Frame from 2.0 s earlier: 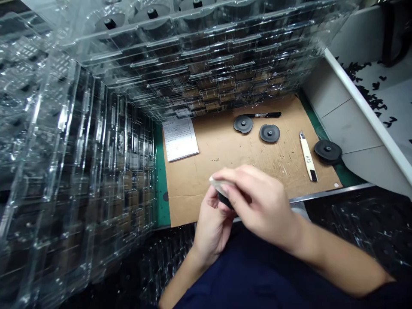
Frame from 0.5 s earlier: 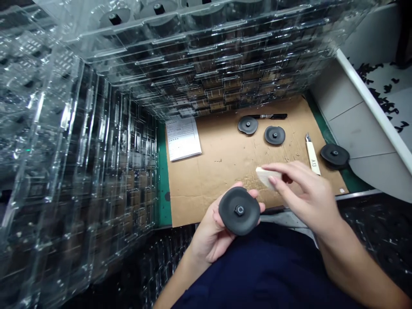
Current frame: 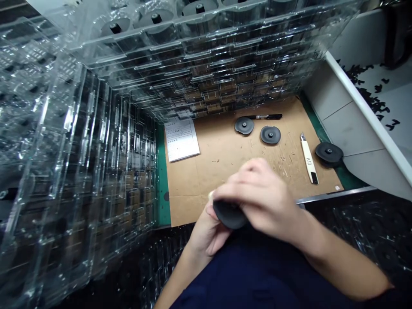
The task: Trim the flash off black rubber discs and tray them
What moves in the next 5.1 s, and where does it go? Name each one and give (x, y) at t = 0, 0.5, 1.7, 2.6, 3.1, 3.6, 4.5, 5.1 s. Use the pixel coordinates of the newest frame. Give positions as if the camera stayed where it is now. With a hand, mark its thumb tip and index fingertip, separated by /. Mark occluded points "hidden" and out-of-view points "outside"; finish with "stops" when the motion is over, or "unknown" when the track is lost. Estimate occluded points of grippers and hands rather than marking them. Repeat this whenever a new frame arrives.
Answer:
black rubber disc: (230, 212) (224, 202) (235, 206) (240, 217) (233, 225) (225, 203) (224, 200) (230, 202)
cream triangular pad: (212, 195) (253, 196) (225, 188) (236, 202) (214, 204) (256, 185) (264, 188) (258, 181)
left hand: (219, 206)/(233, 188) (205, 206)/(224, 181) (223, 208)/(234, 180) (230, 213)/(240, 192) (230, 208)/(237, 185) (209, 210)/(224, 182) (215, 214)/(221, 175) (210, 206)/(229, 181)
right hand: (237, 197)/(219, 200) (256, 192)/(250, 189) (248, 189)/(232, 188) (250, 207)/(230, 207) (244, 211)/(222, 210) (258, 185)/(251, 180) (267, 185)/(258, 180) (255, 191)/(255, 174)

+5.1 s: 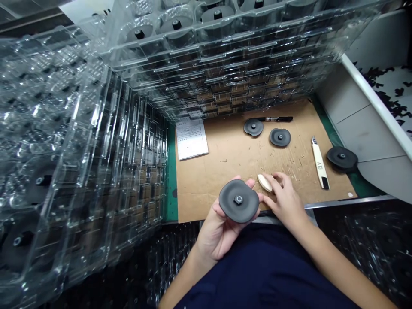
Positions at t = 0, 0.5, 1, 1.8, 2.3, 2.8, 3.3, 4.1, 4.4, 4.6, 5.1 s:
black rubber disc: (239, 201) (240, 196) (239, 189) (241, 214) (231, 210) (226, 209) (241, 204) (247, 212) (243, 204) (242, 204) (246, 205)
cream triangular pad: (265, 183) (273, 190) (262, 187) (238, 180) (245, 180) stops
left hand: (219, 203)/(238, 180) (226, 197)/(237, 179) (240, 212)/(236, 185) (228, 220)/(242, 190) (205, 206)/(237, 186) (208, 208)/(228, 182) (253, 223)/(215, 174) (259, 233)/(231, 171) (257, 228)/(224, 175) (254, 223)/(226, 180) (255, 214)/(243, 187)
right hand: (262, 192)/(262, 176) (271, 191)/(266, 182) (245, 217)/(229, 207) (247, 187)/(233, 183) (255, 185)/(248, 175) (261, 191)/(253, 181) (273, 206)/(266, 191) (262, 220)/(264, 211) (269, 210)/(265, 204) (267, 213)/(261, 204) (264, 210)/(274, 209)

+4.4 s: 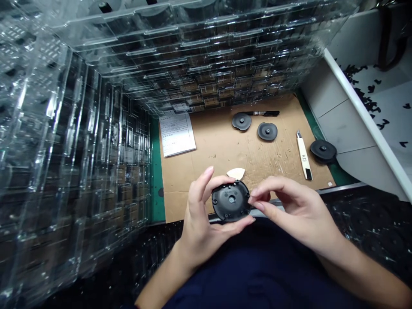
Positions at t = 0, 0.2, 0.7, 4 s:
left hand: (245, 222)/(210, 170) (243, 218)/(211, 175) (244, 209)/(229, 181) unknown
right hand: (256, 204)/(253, 199) (255, 207)/(249, 198) (251, 204)/(261, 203) unknown

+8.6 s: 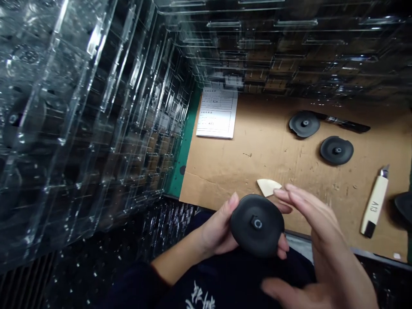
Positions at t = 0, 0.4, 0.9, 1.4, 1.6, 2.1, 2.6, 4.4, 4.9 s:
cream triangular pad: (268, 186) (268, 186) (268, 186) (268, 186) (268, 186) (271, 208) outside hidden (288, 210)
black rubber disc: (257, 225) (261, 228) (261, 226) (257, 223) (239, 190) (237, 197) (243, 221) (280, 261) (265, 226)
left hand: (234, 190)/(287, 230) (240, 190)/(286, 247) (240, 188)/(282, 228) (235, 188)/(280, 223) (221, 180)/(245, 173) (229, 203)/(233, 176) (250, 236)/(247, 197) (283, 275)/(278, 218) (247, 228)/(263, 196)

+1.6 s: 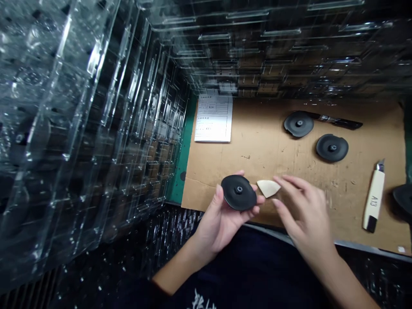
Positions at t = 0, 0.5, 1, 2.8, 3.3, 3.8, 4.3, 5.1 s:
cream triangular pad: (268, 188) (272, 209) outside hidden (290, 209) (325, 243) hidden hidden
black rubber disc: (239, 192) (238, 199) (245, 223) (283, 261) (267, 227) (261, 219) (266, 233) (282, 262)
left hand: (221, 184)/(245, 175) (230, 206)/(233, 179) (253, 237)/(248, 199) (285, 274)/(279, 218) (249, 229)/(263, 197) (250, 226)/(256, 192) (272, 263)/(258, 203) (272, 301)/(266, 213)
right hand: (275, 206)/(274, 182) (274, 202)/(269, 191) (258, 252)/(237, 249) (313, 251)/(291, 236) (278, 210)/(281, 192) (295, 224)/(288, 204) (285, 283)/(263, 262) (322, 279)/(309, 259)

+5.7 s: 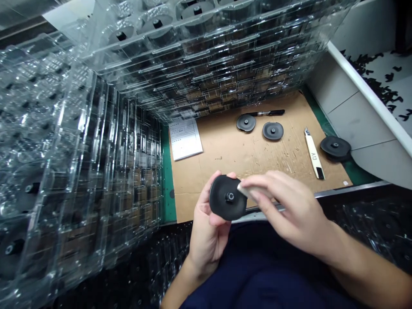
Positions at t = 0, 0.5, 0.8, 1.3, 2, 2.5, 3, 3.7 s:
cream triangular pad: (245, 189) (253, 185) (256, 185) (226, 191) (227, 191) (253, 188) (246, 175) (248, 182)
black rubber disc: (229, 198) (221, 186) (225, 185) (229, 202) (235, 207) (231, 203) (229, 200) (221, 202)
left hand: (222, 215)/(217, 178) (204, 191)/(219, 172) (213, 191)/(224, 173) (235, 199)/(230, 180) (231, 211)/(239, 184) (222, 214)/(232, 182) (220, 211)/(226, 182) (212, 214)/(218, 182)
right hand: (255, 210)/(240, 201) (257, 184)/(249, 179) (258, 183)/(251, 176) (234, 199)/(220, 194) (243, 194)/(225, 197) (259, 188)/(251, 184) (253, 185)/(238, 175) (250, 182)/(243, 177)

